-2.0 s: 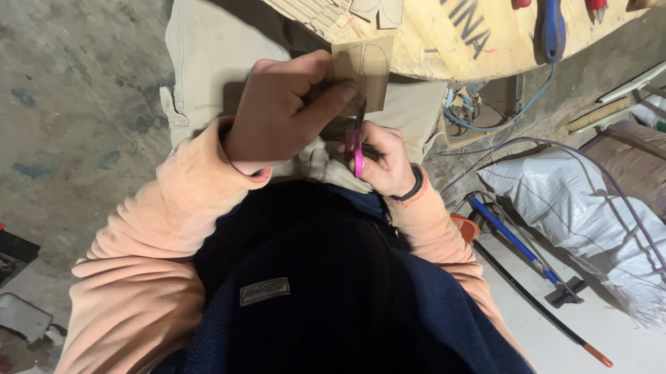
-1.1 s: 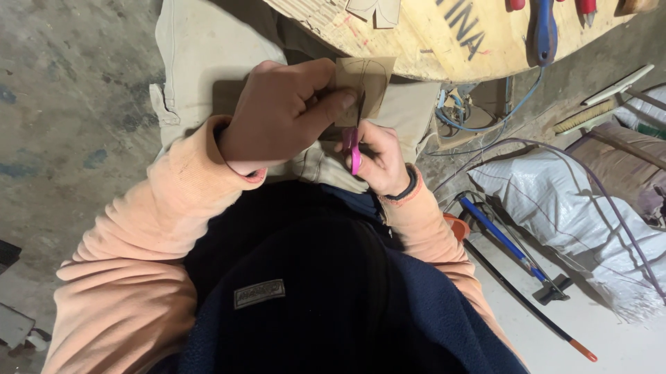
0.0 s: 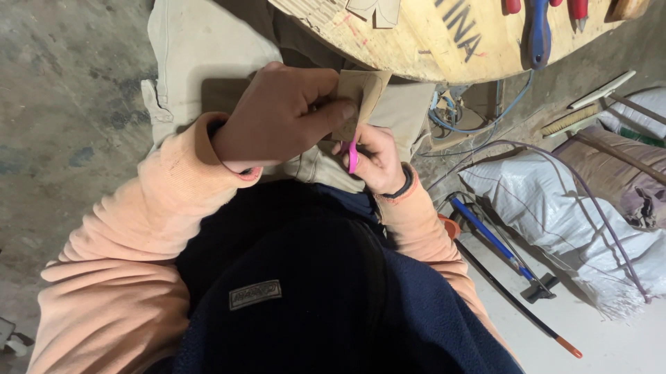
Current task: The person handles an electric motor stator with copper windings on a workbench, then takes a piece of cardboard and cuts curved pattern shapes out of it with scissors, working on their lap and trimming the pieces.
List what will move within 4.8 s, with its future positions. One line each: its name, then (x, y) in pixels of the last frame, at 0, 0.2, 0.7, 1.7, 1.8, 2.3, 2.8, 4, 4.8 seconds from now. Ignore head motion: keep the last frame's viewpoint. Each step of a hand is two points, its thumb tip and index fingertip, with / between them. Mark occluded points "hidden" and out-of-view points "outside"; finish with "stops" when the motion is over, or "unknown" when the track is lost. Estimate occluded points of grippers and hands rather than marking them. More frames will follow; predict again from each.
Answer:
pink-handled scissors: (354, 140) (361, 151) (364, 152) (421, 103) (403, 104) (405, 104) (352, 116) (359, 123) (463, 136)
cardboard piece with traced curved pattern: (352, 98) (355, 103) (361, 105) (366, 31) (371, 48) (375, 29) (371, 25) (384, 51) (479, 106)
cardboard strip with pencil outline: (373, 99) (379, 102) (385, 103) outside stops
left hand: (348, 108)/(324, 113) (357, 118)/(353, 125) (364, 118)/(361, 120) (364, 70)/(349, 57) (353, 83)/(358, 67) (358, 69)/(359, 60) (352, 58)/(343, 56) (366, 77)/(358, 75) (461, 126)/(454, 124)
right hand: (345, 159)/(340, 150) (356, 161)/(341, 149) (359, 157)/(343, 146) (373, 125)/(381, 91) (360, 116)/(362, 97) (371, 116)/(370, 118) (334, 152)/(334, 125) (337, 151)/(339, 132) (448, 152)/(433, 136)

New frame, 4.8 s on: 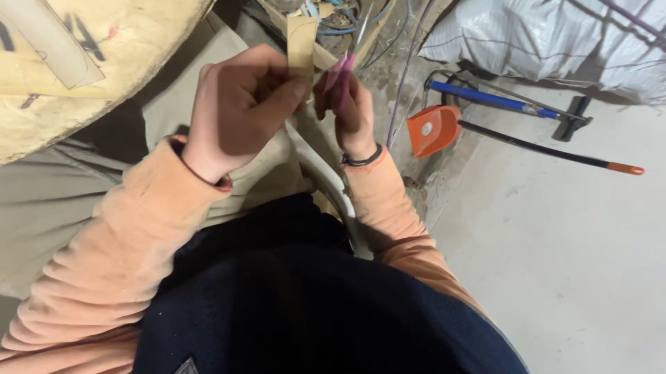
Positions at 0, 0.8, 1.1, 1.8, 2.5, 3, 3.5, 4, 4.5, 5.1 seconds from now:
pink-handled scissors: (348, 62) (245, 136) (235, 140) (242, 139) (239, 143) (241, 138) stops
cardboard piece with traced curved pattern: (301, 50) (205, 99) (190, 104) (189, 110) (185, 112) (184, 111) (189, 104) (186, 104) (184, 103) (190, 102)
left hand: (300, 85)/(295, 86) (193, 132)/(196, 132) (185, 135)/(194, 141) (179, 139)/(192, 139) (179, 141)/(191, 147) (177, 139)/(187, 141) (186, 132)/(191, 136) (187, 136)/(195, 141) (190, 137)/(200, 140) (200, 137)/(212, 142)
right hand: (341, 92)/(323, 82) (252, 176)/(249, 146) (240, 178)/(232, 151) (252, 175)/(235, 142) (248, 182)/(235, 148) (245, 177)/(239, 145) (248, 173)/(240, 147) stops

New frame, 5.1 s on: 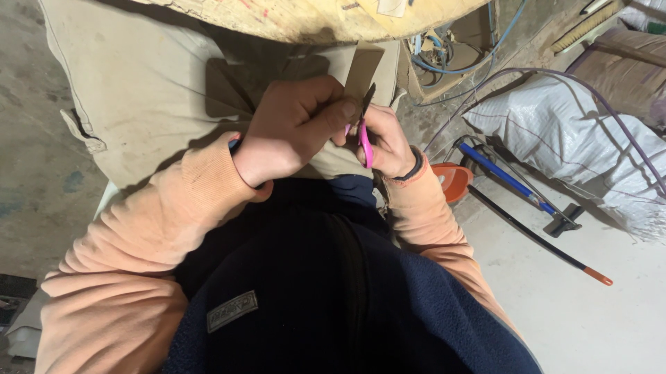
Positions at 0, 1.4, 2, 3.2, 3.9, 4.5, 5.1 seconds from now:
pink-handled scissors: (361, 124) (357, 142) (352, 144) (361, 138) (361, 142) (353, 144) (445, 120)
cardboard piece with traced curved pattern: (360, 77) (355, 88) (355, 94) (349, 101) (354, 106) (353, 108) (483, 85)
left hand: (352, 110)/(352, 119) (359, 118)/(351, 135) (357, 123)/(353, 138) (342, 97)/(339, 103) (346, 102)/(344, 108) (344, 104)/(340, 109) (490, 74)/(477, 77)
right hand: (361, 156)/(343, 131) (343, 150)/(339, 132) (343, 145)/(339, 136) (355, 148)/(336, 126) (354, 150)/(336, 125) (342, 142)/(334, 123) (449, 119)/(435, 110)

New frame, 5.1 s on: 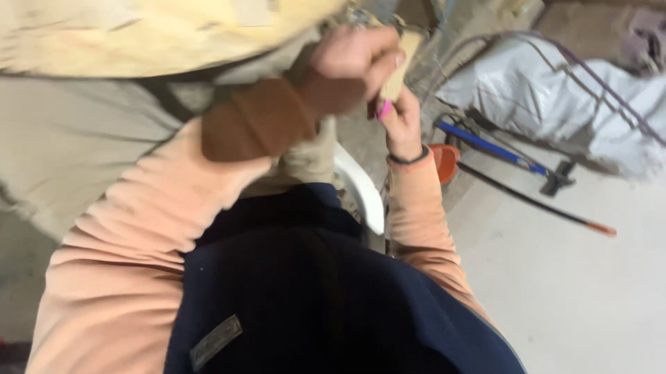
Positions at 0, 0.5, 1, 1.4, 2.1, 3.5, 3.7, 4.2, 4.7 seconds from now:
pink-handled scissors: (383, 106) (398, 49) (399, 57) (369, 99) (294, 126) (284, 132) stops
cardboard piece with traced curved pattern: (399, 65) (377, 39) (327, 77) (285, 111) (251, 99) (225, 109) (225, 109) (221, 113) (222, 115)
left hand: (401, 53)/(391, 59) (381, 23)/(374, 36) (315, 87)/(316, 67) (307, 117)/(302, 99) (248, 104)/(258, 92) (232, 104)/(245, 95) (231, 104)/(243, 96) (230, 109)/(240, 98) (226, 113)/(233, 102)
right hand: (384, 105)/(373, 98) (393, 57)/(382, 58) (378, 78)/(371, 40) (333, 99)/(345, 55) (290, 159)/(284, 135) (281, 167)/(278, 144) (281, 164)/(278, 145) (282, 168)/(280, 150) (282, 165)/(285, 153)

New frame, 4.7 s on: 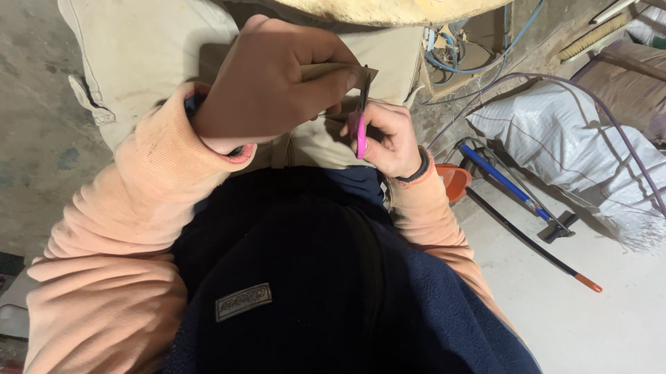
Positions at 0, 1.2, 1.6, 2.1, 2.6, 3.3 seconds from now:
pink-handled scissors: (361, 114) (368, 123) (372, 123) (367, 122) (362, 126) (352, 131)
cardboard piece with traced curved pattern: (339, 75) (358, 78) (353, 83) (348, 84) (341, 83) (328, 86)
left hand: (347, 75)/(354, 66) (374, 88)/(378, 78) (374, 103)/(375, 93) (366, 99)/(371, 92) (362, 103)/(363, 96) (338, 113)/(332, 106)
right hand: (351, 143)/(353, 133) (350, 145)/(348, 128) (361, 156)/(352, 128) (357, 158)/(345, 127) (350, 158)/(347, 137) (340, 162)/(340, 144)

